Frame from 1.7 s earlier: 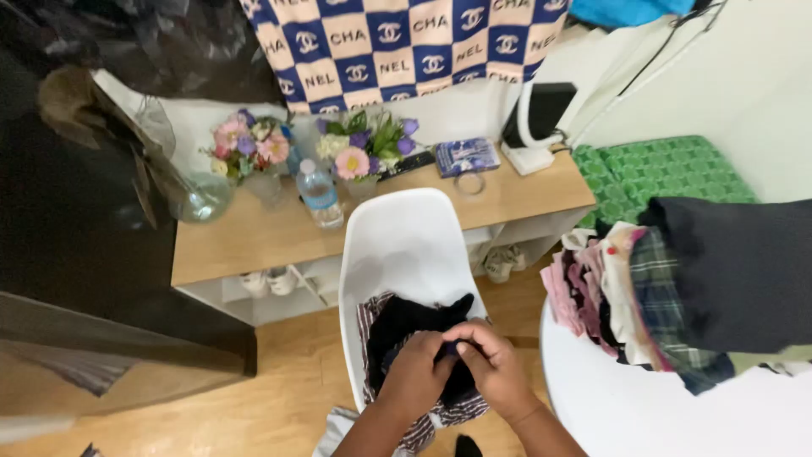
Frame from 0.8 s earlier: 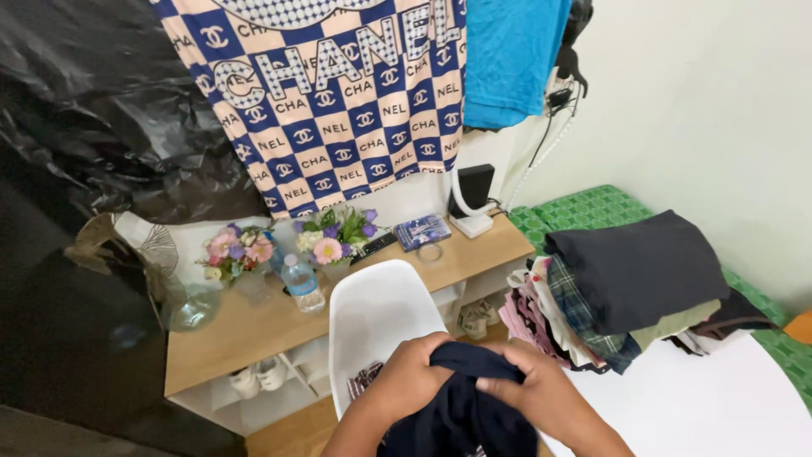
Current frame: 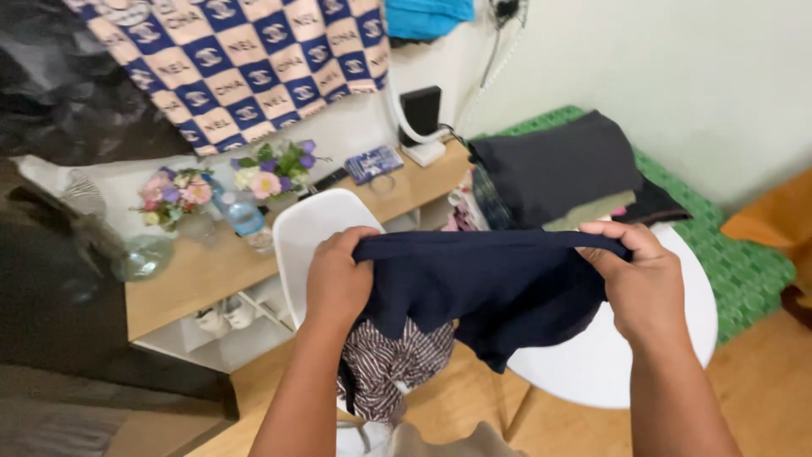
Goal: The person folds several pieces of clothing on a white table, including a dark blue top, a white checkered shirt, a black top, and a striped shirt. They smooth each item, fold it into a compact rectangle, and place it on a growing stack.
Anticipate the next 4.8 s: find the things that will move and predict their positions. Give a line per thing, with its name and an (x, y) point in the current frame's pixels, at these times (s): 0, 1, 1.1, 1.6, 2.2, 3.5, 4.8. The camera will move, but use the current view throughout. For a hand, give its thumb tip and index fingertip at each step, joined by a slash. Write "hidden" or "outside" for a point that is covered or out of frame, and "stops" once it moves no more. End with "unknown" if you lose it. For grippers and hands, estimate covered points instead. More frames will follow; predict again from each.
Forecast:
dark navy top with grey studded trim: (488, 286) (627, 356) (626, 358) (624, 357) (606, 348) (662, 310) (616, 316)
left hand: (365, 261)/(374, 235) (521, 316)/(513, 290) (524, 320)/(523, 297) (504, 324)/(503, 301) (495, 307)/(489, 285) (550, 291)/(542, 284) (591, 356)/(556, 317)
right hand: (582, 250)/(585, 230) (766, 329)/(737, 338) (766, 334)/(744, 332) (790, 346)/outside (764, 334)/(792, 302) (754, 232)/(760, 209) (632, 323)/(643, 276)

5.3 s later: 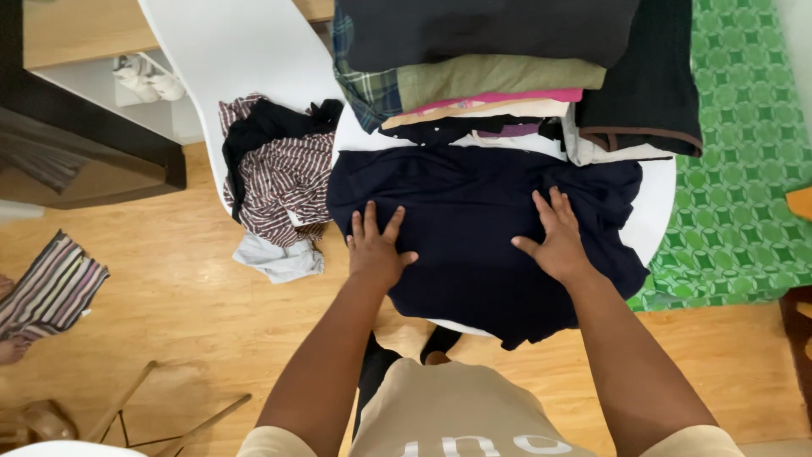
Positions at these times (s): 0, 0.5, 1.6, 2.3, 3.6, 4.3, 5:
dark navy top with grey studded trim: (482, 239) (485, 228) (489, 222) (496, 227) (487, 253) (479, 273) (486, 244)
left hand: (415, 257)/(402, 206) (467, 312)/(469, 274) (435, 283)/(448, 270) (374, 287)/(388, 273) (318, 309)/(334, 290) (312, 327)/(326, 309) (316, 291)/(321, 274)
right hand: (512, 246)/(537, 193) (523, 291)/(542, 261) (548, 300)/(533, 286) (600, 314)/(598, 292) (636, 345)/(633, 328) (652, 381)/(654, 367) (667, 307)/(668, 297)

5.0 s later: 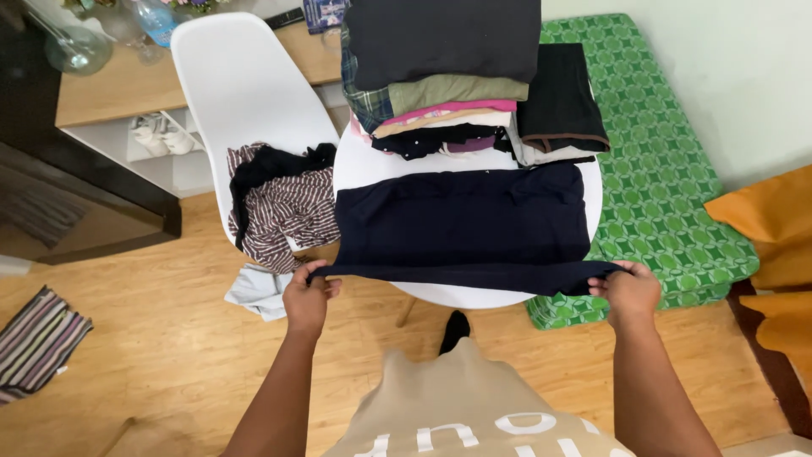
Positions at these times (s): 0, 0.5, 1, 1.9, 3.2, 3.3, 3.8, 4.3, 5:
left hand: (321, 278)/(326, 263) (321, 258)/(323, 250) (320, 242)/(324, 239) (395, 243)/(395, 224) (516, 242)/(517, 237) (515, 239)/(519, 228) (469, 224)/(467, 214) (379, 220)/(380, 202) (344, 207)/(341, 196)
right hand: (612, 272)/(611, 264) (607, 249)/(608, 239) (605, 236)/(605, 225) (565, 228)/(561, 225) (568, 210)/(556, 207) (571, 210)/(562, 207) (562, 223)/(561, 214) (516, 226)/(506, 208) (531, 220)/(525, 202)

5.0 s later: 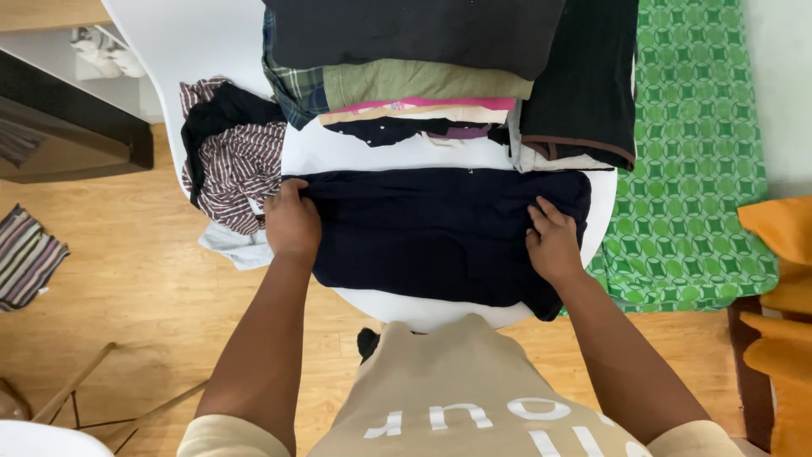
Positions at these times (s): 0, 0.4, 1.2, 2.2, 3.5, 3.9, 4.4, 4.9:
dark navy top with grey studded trim: (431, 236) (431, 237) (423, 241) (432, 236) (455, 248) (453, 242) stops
left hand: (304, 199)/(303, 183) (300, 214)/(299, 194) (280, 229)/(285, 217) (323, 215)/(298, 202) (393, 228)/(424, 218) (395, 239)/(389, 214) (396, 254)/(395, 222) (412, 267)/(419, 227)
right hand: (530, 235)/(527, 210) (545, 222)/(552, 207) (557, 277)/(546, 260) (481, 292)/(488, 266) (408, 243)/(426, 217) (517, 248)/(531, 225) (519, 262)/(520, 236) (469, 254)/(478, 220)

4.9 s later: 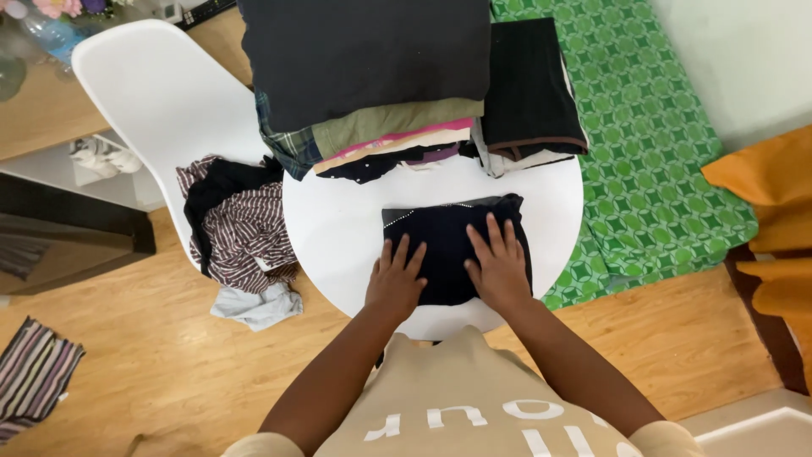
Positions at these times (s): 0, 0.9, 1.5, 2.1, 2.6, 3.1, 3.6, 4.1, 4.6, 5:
dark navy top with grey studded trim: (453, 251) (452, 248) (462, 263) (426, 315) (451, 319) (566, 352) (632, 360) (612, 335) (602, 294) (599, 268)
left hand: (425, 281)/(422, 244) (412, 279)/(373, 241) (415, 291)/(423, 268) (397, 306)/(395, 256) (438, 318)/(433, 291) (555, 324)/(545, 323) (650, 384)/(625, 328) (649, 363)/(628, 336) (651, 334)/(634, 255) (642, 318)/(625, 212)
right hand: (473, 259)/(474, 226) (464, 270)/(472, 232) (438, 283)/(425, 251) (440, 311)/(444, 289) (505, 304)/(512, 291) (631, 326)/(630, 306) (667, 343)/(665, 319) (587, 362)/(578, 316) (569, 312)/(573, 282) (566, 283)/(566, 267)

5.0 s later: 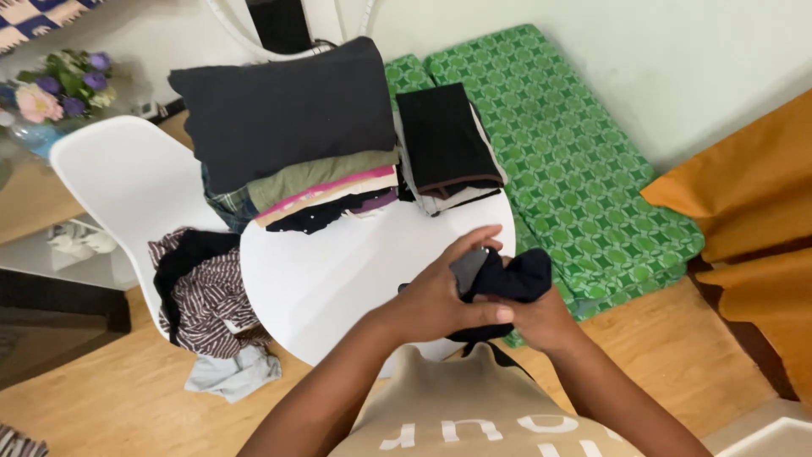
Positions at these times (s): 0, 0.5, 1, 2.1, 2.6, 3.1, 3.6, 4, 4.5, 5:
dark navy top with grey studded trim: (497, 282) (519, 218) (513, 142) (471, 156) stops
left hand: (508, 317)/(500, 229) (482, 274)/(480, 262) (495, 201)/(491, 198) (453, 216)/(430, 221) (462, 240)/(420, 220) (411, 277)/(365, 256) (390, 320)/(345, 293) (390, 323)/(345, 295) (412, 340)/(366, 310) (373, 395)/(316, 376)
right hand: (485, 300)/(485, 286) (533, 191)/(530, 168) (525, 87)/(517, 77) (499, 127)/(495, 110) (480, 188)/(479, 154) (432, 248)/(422, 216) (413, 301)/(400, 271) (412, 314)/(399, 281) (426, 331)/(409, 302) (386, 384)/(362, 354)

